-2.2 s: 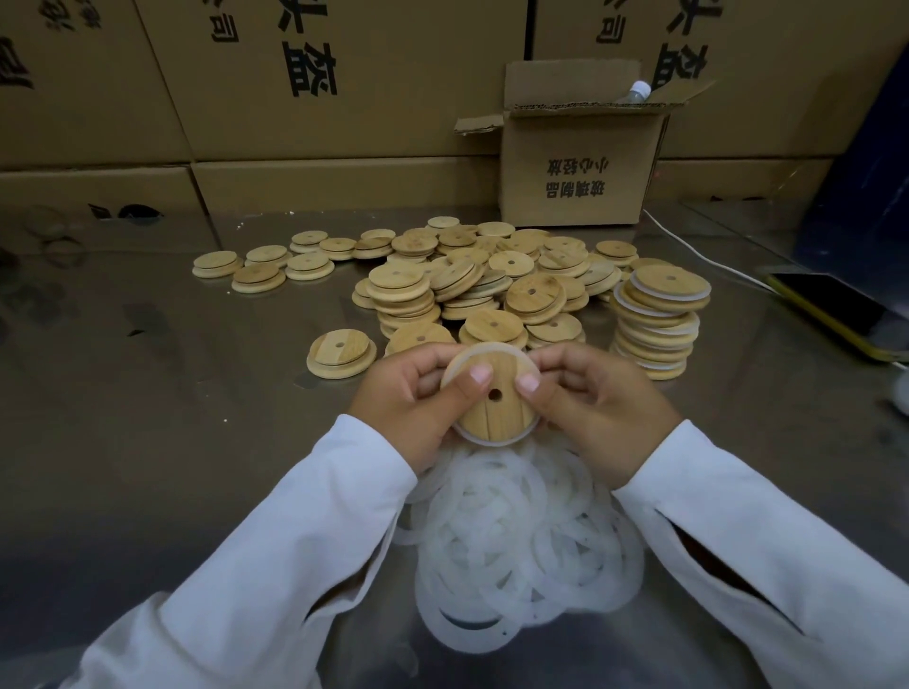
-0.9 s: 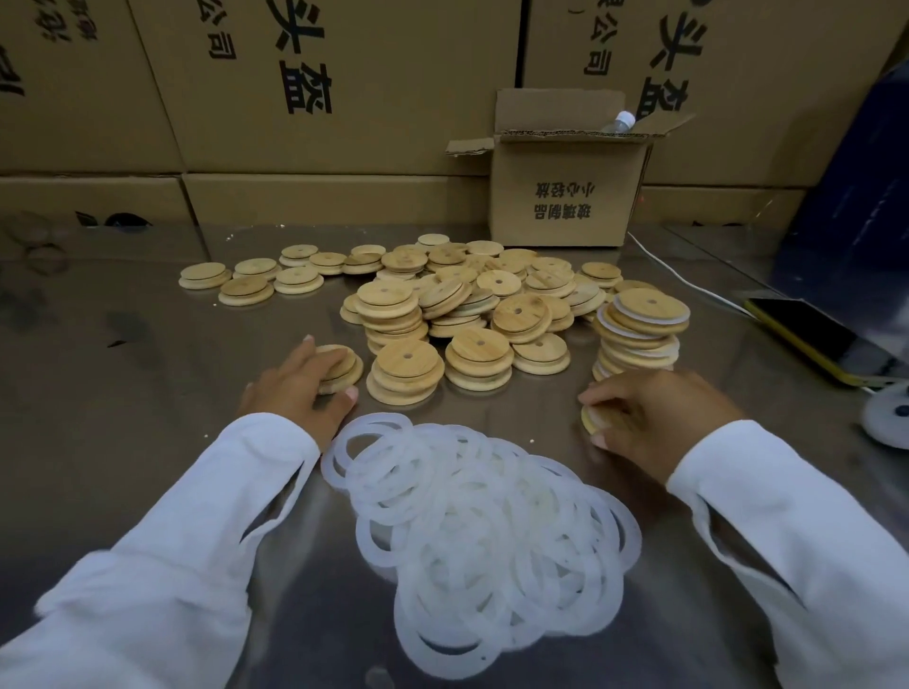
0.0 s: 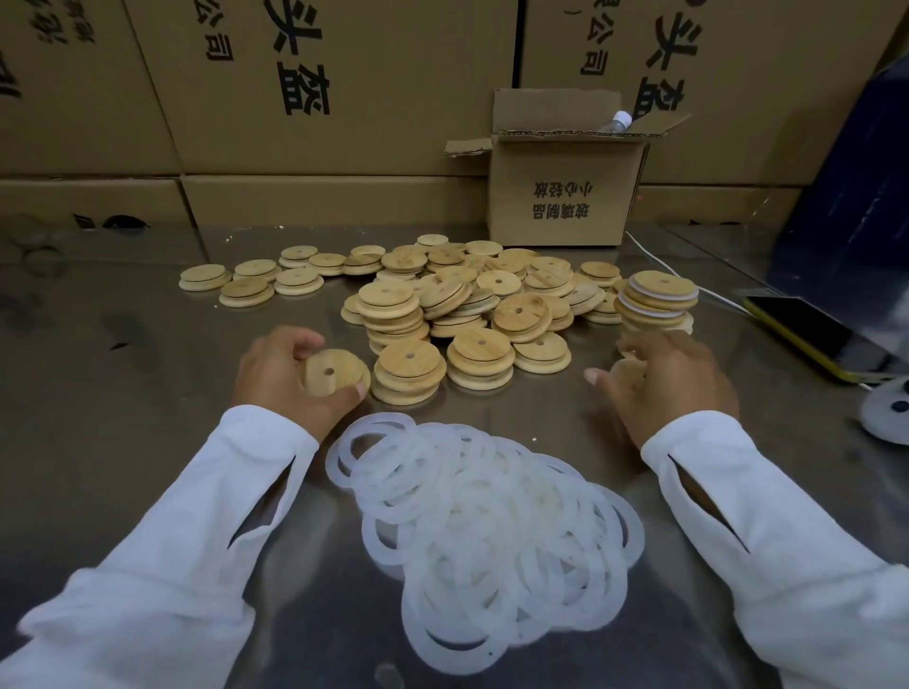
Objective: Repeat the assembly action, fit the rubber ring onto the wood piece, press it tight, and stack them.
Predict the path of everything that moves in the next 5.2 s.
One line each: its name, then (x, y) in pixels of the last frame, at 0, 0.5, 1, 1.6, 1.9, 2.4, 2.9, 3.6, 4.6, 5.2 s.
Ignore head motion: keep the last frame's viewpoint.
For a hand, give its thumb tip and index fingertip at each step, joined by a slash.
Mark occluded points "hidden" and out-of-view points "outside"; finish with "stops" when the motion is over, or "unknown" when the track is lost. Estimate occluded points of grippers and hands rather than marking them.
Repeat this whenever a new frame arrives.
wooden lid with fitted rubber ring: (631, 375) (665, 386) stops
round wooden lid with hole: (335, 375) (484, 395) (441, 376) (416, 372) (418, 380) (469, 404) (492, 411) (485, 400) stops
translucent white rubber ring: hidden hidden hidden hidden (490, 439) (477, 406) (494, 404) (489, 396) stops
left hand: (362, 382)/(322, 338) (521, 445)/(505, 338) (428, 338)/(433, 345) (399, 341)/(408, 348) (393, 345)/(409, 360) (448, 365)/(486, 375) (471, 392)/(506, 381) (467, 378)/(494, 372) (496, 374)/(504, 377) (470, 373)/(493, 353)
right hand: (590, 368)/(618, 342) (490, 401)/(473, 380) (477, 401)/(491, 383) (468, 463)/(483, 460) (495, 403)/(503, 407) (494, 383)/(504, 384) (504, 366)/(514, 360) (514, 358)/(518, 367) stops

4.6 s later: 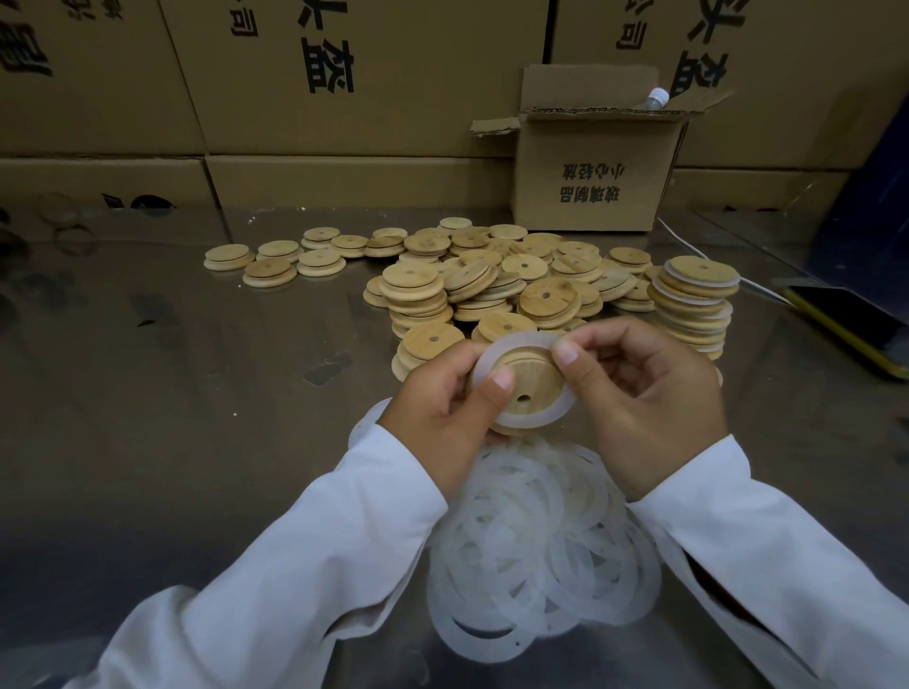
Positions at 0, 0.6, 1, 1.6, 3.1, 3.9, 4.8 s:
round wooden lid with hole: (521, 391) (517, 391) (517, 389) (513, 384) (497, 404) (487, 385) (488, 378)
translucent white rubber ring: (524, 379) (520, 379) (520, 379) (516, 377) (497, 398) (489, 383) (490, 375)
left hand: (529, 357)/(536, 361) (499, 357)/(525, 336) (499, 352)/(529, 320) (494, 350)/(509, 326) (500, 369)/(508, 363) (486, 351)/(495, 345) (491, 349)/(491, 340)
right hand: (550, 345)/(553, 347) (549, 347)/(551, 351) (548, 349)/(549, 349) (548, 346)/(548, 355) (522, 363)/(530, 375) (531, 358)/(533, 374) (533, 359)/(534, 361)

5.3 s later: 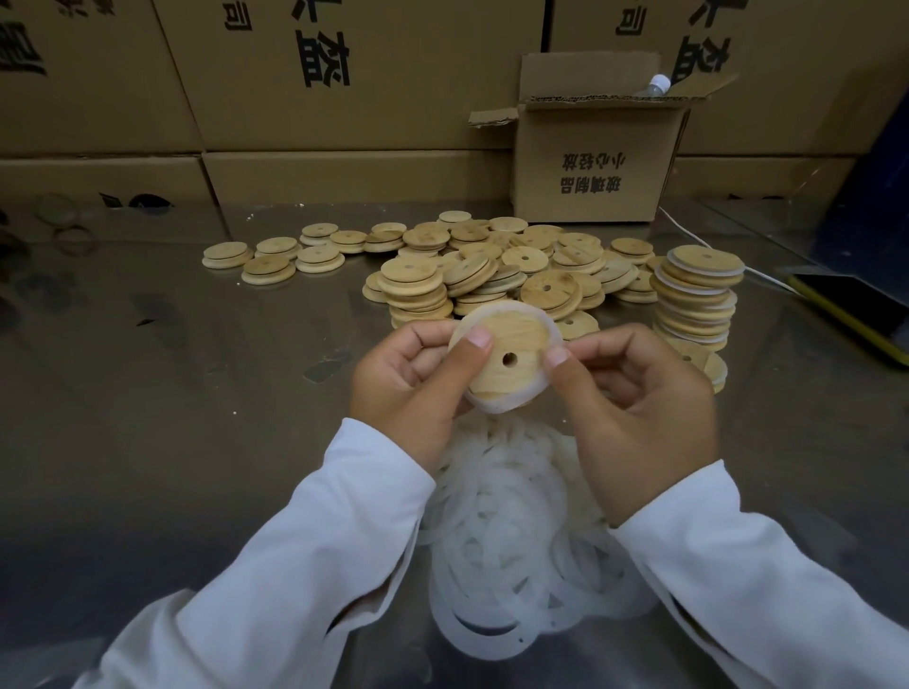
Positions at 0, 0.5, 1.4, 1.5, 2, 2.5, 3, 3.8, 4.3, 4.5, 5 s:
round wooden lid with hole: (507, 357) (507, 400) (510, 398) (507, 398) (503, 402) (503, 392) (495, 382) (495, 373) (496, 375) (500, 379) (493, 386)
translucent white rubber ring: (507, 357) (509, 399) (513, 395) (512, 395) (505, 399) (508, 388) (502, 379) (496, 369) (499, 370) (502, 375) (495, 382)
left hand: (489, 340)/(485, 329) (508, 366)/(517, 353) (503, 368)/(511, 357) (503, 370)/(508, 360) (515, 374)/(519, 367) (525, 370)/(518, 359) (493, 361)/(508, 350) (502, 356)/(516, 335) (524, 348)/(513, 335) (505, 362)/(521, 340) (504, 366)/(514, 348)
right hand: (542, 349)/(556, 353) (524, 365)/(532, 368) (532, 363)/(542, 359) (530, 359)/(540, 357) (527, 377)/(531, 384) (543, 352)/(542, 363) (542, 355)/(540, 363) (551, 350)/(548, 355) (545, 354)/(543, 359) (542, 349)/(547, 360) (538, 357)/(536, 365)

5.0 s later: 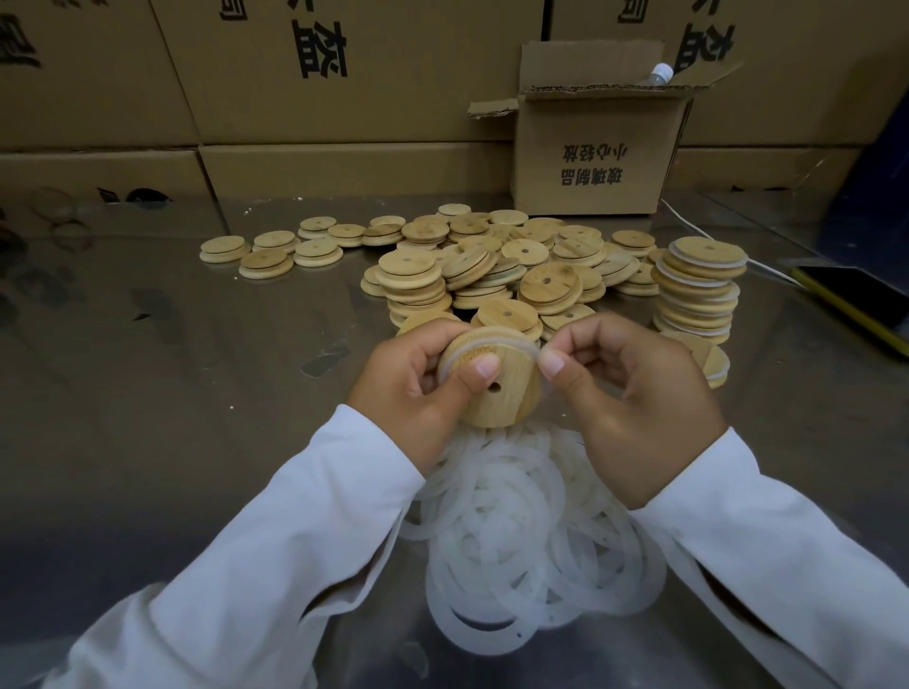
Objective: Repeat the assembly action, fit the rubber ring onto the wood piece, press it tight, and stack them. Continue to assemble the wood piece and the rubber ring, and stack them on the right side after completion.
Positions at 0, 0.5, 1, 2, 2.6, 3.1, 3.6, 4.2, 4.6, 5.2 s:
round wooden lid with hole: (491, 379) (490, 387) (493, 392) (488, 382) (477, 374) (476, 375) (466, 375) (463, 372) (500, 370) (696, 334)
translucent white rubber ring: (493, 375) (494, 384) (497, 389) (490, 382) (478, 375) (478, 378) (469, 375) (466, 372) (501, 372) (699, 337)
left hand: (502, 359)/(512, 341) (513, 351)/(506, 348) (493, 366)/(508, 357) (488, 358)/(502, 353) (471, 345)/(490, 345) (471, 341)/(498, 349) (463, 340)/(496, 355) (463, 336)/(493, 345) (483, 343)/(495, 331) (401, 322)/(402, 306)
right hand: (537, 350)/(535, 358) (529, 359)/(535, 368) (532, 354)/(535, 361) (527, 371)/(528, 358) (526, 364)/(539, 348) (533, 369)/(515, 371) (532, 389)/(511, 359) (514, 385)/(520, 352) (524, 360)/(528, 354) (702, 324)/(721, 323)

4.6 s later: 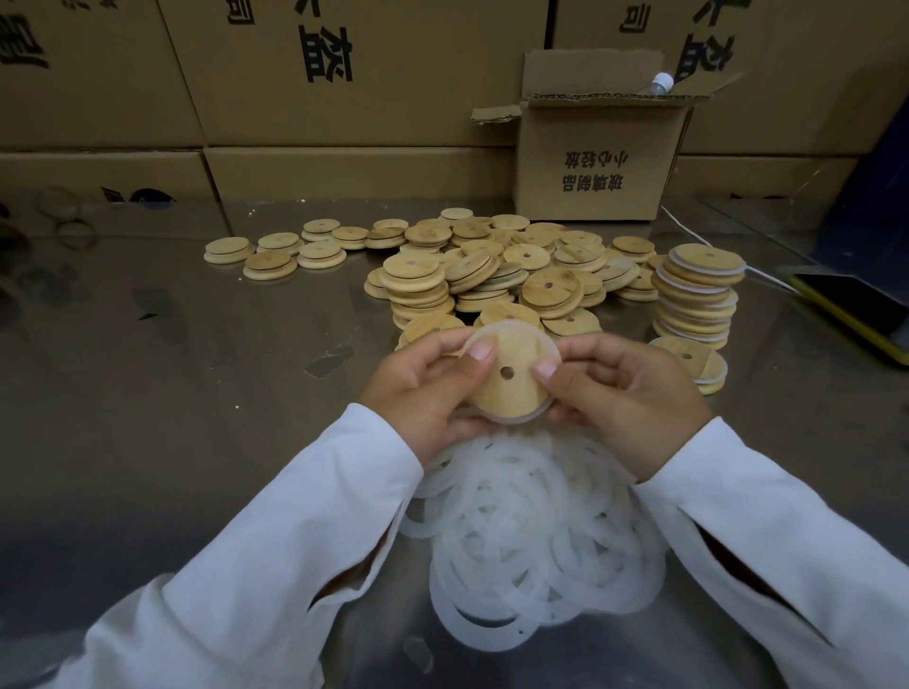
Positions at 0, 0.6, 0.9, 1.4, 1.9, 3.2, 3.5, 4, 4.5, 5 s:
round wooden lid with hole: (507, 372) (692, 341) stops
translucent white rubber ring: (508, 374) (688, 348) (698, 349) stops
round wooden lid with hole: (430, 327) (430, 327) (437, 333) (456, 299) (515, 350) (497, 369) (532, 402) (524, 393) stops
left hand: (487, 346)/(499, 334) (405, 324)/(407, 308) (437, 334)/(415, 301) (474, 322)/(444, 249) (541, 351)/(495, 307) (484, 346)/(515, 333) (522, 378)/(547, 360) (503, 365)/(535, 351) (513, 377)/(537, 355) (512, 367)/(540, 360)
right hand: (527, 363)/(531, 357) (701, 330)/(720, 329) (741, 332)/(763, 313) (662, 306)/(678, 289) (535, 373)/(512, 364) (556, 357)/(553, 354) (540, 345)/(556, 349) (545, 344)/(550, 352) (548, 343)/(553, 355) (555, 333)/(556, 345)

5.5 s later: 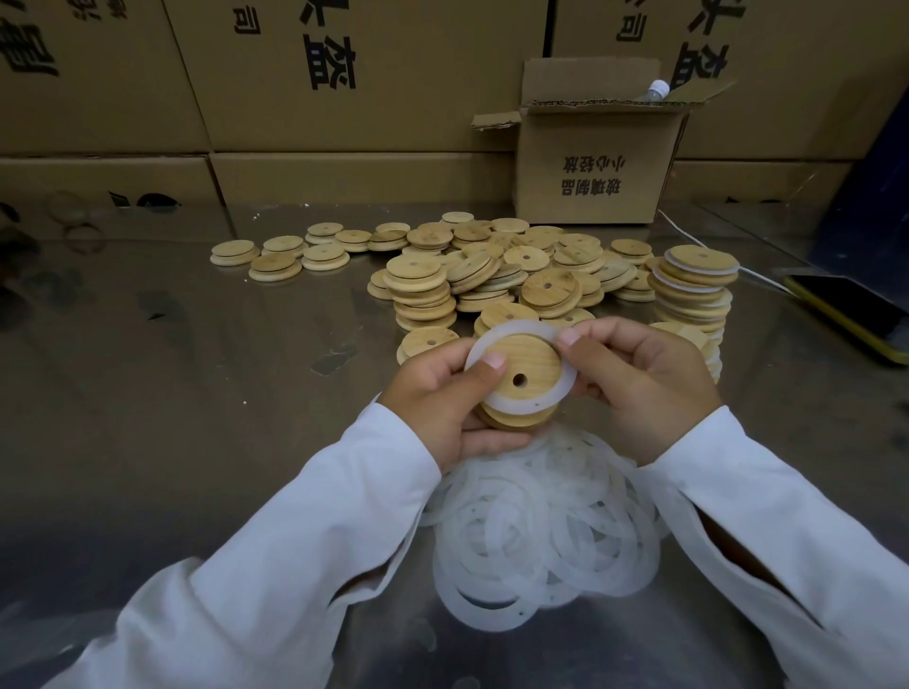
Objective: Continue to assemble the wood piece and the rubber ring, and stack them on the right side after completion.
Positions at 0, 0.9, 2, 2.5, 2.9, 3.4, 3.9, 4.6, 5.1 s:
round wooden lid with hole: (520, 379) (509, 368) (501, 355) (504, 379) (505, 387) (495, 371) (493, 365) (509, 372) (512, 381)
translucent white rubber ring: (521, 368) (512, 358) (503, 348) (506, 379) (507, 387) (498, 372) (494, 367) (510, 372) (516, 380)
left hand: (504, 356)/(530, 349) (494, 340)/(515, 329) (482, 330)/(502, 316) (519, 379)/(512, 335) (516, 365)/(512, 341) (482, 347)/(497, 323) (479, 341)/(490, 319) (505, 375)/(497, 338) (506, 363)/(504, 352)
right hand: (551, 331)/(551, 341) (549, 330)/(548, 342) (543, 337)/(542, 339) (541, 346)/(535, 351) (535, 345)/(538, 357) (534, 333)/(537, 353) (523, 341)/(544, 326) (542, 340)/(549, 358) (552, 345)/(561, 362)

